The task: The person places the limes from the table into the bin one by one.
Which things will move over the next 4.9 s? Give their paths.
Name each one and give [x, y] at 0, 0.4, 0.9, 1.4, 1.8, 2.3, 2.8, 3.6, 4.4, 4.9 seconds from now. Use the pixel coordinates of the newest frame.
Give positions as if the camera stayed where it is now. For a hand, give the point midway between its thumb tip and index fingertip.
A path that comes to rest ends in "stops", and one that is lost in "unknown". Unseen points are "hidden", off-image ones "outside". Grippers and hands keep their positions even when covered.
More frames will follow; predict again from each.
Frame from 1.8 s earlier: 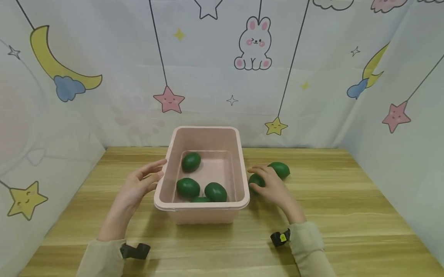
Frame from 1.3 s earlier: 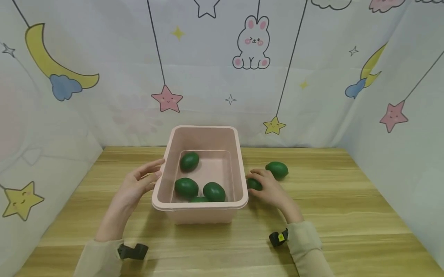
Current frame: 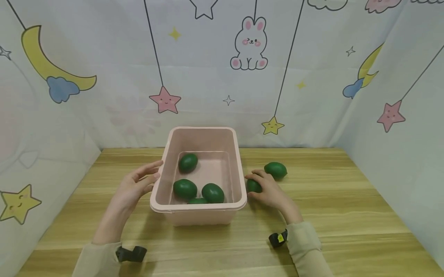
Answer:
dark green lime: [254, 184] [254, 184] [255, 183] [256, 182] [256, 181] [257, 180] [260, 177] [257, 167] [254, 159] [246, 153]
right hand: [243, 184] [243, 184] [244, 183] [244, 182] [244, 181] [245, 180] [247, 176] [244, 168] [240, 161] [233, 157]

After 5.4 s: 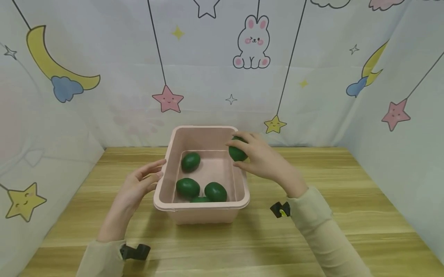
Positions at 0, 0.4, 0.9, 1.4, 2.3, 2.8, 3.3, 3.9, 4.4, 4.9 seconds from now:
dark green lime: [239, 149] [231, 148] [223, 151] [217, 151] [207, 155] [208, 159] [209, 163] [194, 174] stops
right hand: [226, 155] [219, 154] [212, 157] [206, 158] [197, 163] [198, 167] [199, 169] stops

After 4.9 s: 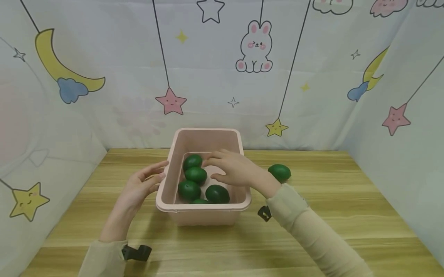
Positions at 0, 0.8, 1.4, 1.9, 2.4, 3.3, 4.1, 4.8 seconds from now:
right hand: [203, 171] [212, 166] [223, 161] [230, 160] [241, 159] [260, 161] [266, 165] [272, 166]

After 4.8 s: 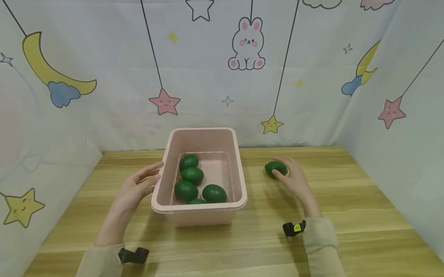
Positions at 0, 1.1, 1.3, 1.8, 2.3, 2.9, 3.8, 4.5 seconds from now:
dark green lime: [276, 169] [274, 169] [275, 169] [276, 169] [275, 170] [274, 168] [270, 162] [266, 157]
right hand: [268, 164] [266, 167] [266, 167] [267, 167] [267, 168] [265, 167] [261, 162] [257, 157]

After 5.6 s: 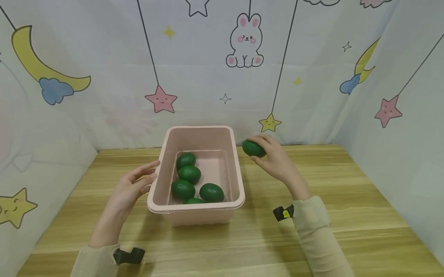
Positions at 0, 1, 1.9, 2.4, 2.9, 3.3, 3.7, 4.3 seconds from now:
dark green lime: [254, 148] [241, 143] [232, 139] [223, 141] [215, 146] [208, 150] [201, 156] [196, 162]
right hand: [245, 148] [232, 144] [224, 140] [215, 144] [207, 149] [200, 153] [194, 158] [189, 165]

